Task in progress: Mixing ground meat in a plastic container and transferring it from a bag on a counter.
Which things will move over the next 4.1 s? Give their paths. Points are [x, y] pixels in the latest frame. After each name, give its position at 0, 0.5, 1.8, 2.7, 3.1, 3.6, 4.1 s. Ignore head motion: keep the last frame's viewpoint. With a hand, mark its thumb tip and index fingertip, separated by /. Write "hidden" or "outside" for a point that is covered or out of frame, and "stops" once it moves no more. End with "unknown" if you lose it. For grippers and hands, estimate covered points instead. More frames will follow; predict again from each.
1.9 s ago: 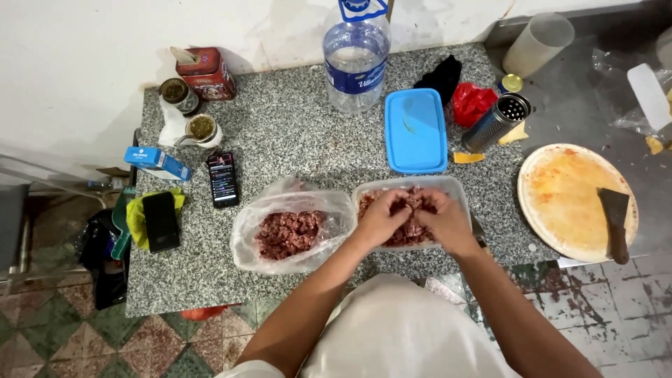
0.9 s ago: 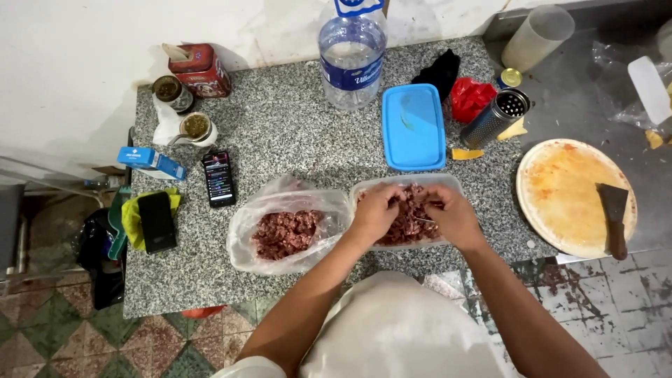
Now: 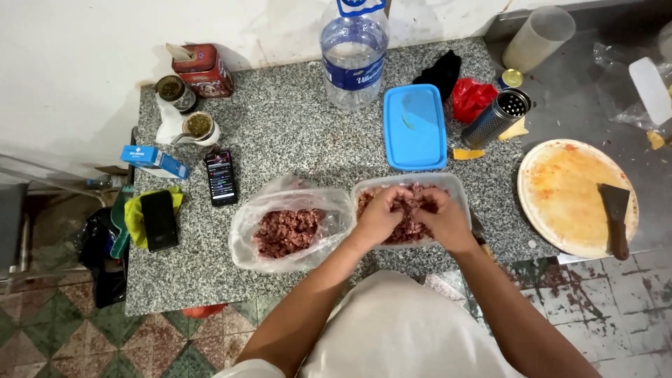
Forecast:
left hand: [400, 215]/[411, 198] [409, 211]/[412, 201] [377, 226]/[383, 221] [359, 227]/[358, 201] [358, 228]/[353, 195] [360, 225]/[356, 196] [360, 215]/[352, 196]
right hand: [408, 216]/[412, 200] [411, 212]/[412, 196] [449, 222]/[444, 217] [435, 234]/[430, 243] [442, 196]/[444, 203] [409, 219]/[410, 218] [454, 209]/[443, 212]

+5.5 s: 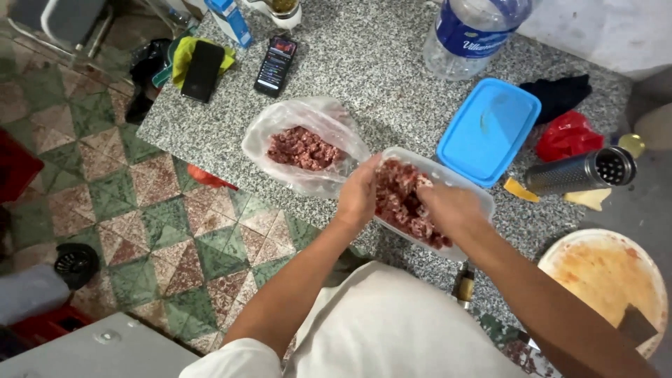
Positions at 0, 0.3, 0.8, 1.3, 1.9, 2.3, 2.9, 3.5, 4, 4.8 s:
metal spoon: hidden hidden [407, 187] [413, 195] [420, 205] [424, 211] hidden hidden hidden hidden
right hand: [434, 209]/[431, 210] [417, 213]/[414, 214] [431, 212]/[430, 210] [435, 214]/[430, 216] [449, 225]/[437, 220] [444, 231]/[435, 230] [439, 213]/[436, 213] [469, 236]/[464, 240] [442, 217]/[446, 208] [439, 193]/[444, 194]

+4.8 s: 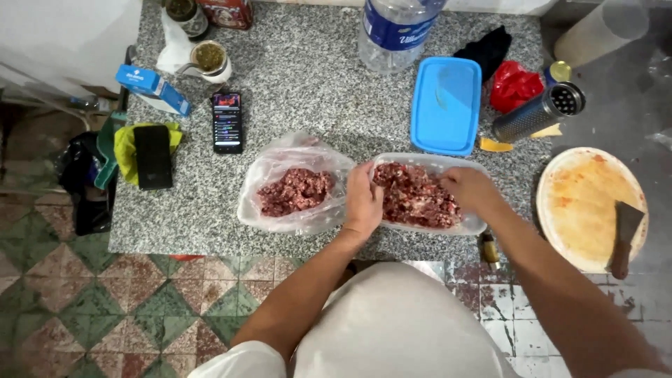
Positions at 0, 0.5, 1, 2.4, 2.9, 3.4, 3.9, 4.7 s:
metal spoon: hidden [420, 193] hidden hidden hidden [408, 194] [433, 214] [427, 218]
right hand: [438, 181]/[440, 179] [448, 206]/[426, 201] [439, 181]/[420, 175] [447, 210]/[434, 208] [410, 181]/[405, 179] [434, 209]/[416, 205] [460, 231]/[446, 224] [453, 235]/[436, 227]

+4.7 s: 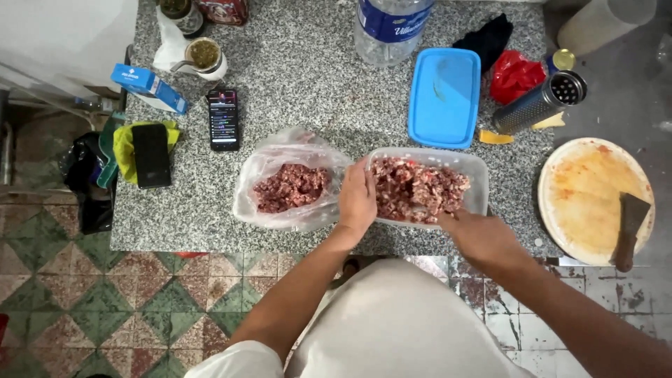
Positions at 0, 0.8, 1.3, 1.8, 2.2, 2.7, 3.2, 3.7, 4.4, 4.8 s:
metal spoon: [425, 213] [423, 215] [460, 188] [427, 183] [446, 196] [467, 210] [439, 218] [431, 217] [465, 186] [472, 190]
right hand: [452, 230]/[435, 222] [436, 235]/[428, 222] [477, 198]/[468, 192] [445, 197]/[437, 191] [500, 193]/[480, 181] [474, 205]/[469, 209] [448, 211]/[445, 213] [448, 213]/[452, 223] [479, 203]/[477, 201] [475, 191]/[474, 219]

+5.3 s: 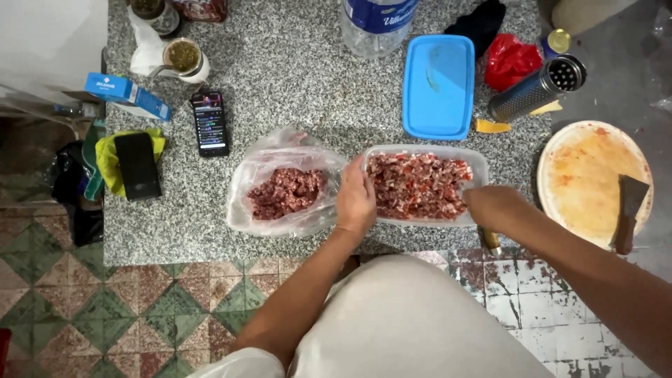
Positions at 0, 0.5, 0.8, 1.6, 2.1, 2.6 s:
metal spoon: [462, 191] [446, 205] [442, 205] [430, 204] [451, 186] [402, 191]
left hand: [369, 176]/[365, 156] [367, 175]/[363, 153] [369, 175]/[365, 155] [365, 177]/[363, 158] [365, 206]/[361, 185] [366, 204]/[358, 183]
right hand: [475, 215]/[471, 218] [450, 221]/[453, 225] [433, 210]/[433, 212] [440, 201]/[449, 212] [462, 194]/[454, 180] [428, 214]/[414, 206]

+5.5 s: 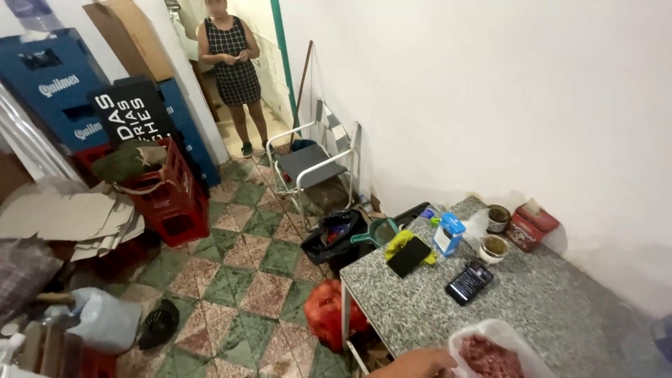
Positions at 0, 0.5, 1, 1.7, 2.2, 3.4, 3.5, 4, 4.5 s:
ground meat in a clear plastic bag: [490, 357] [490, 357] [514, 365] [520, 367] [513, 370] outside outside outside [500, 376]

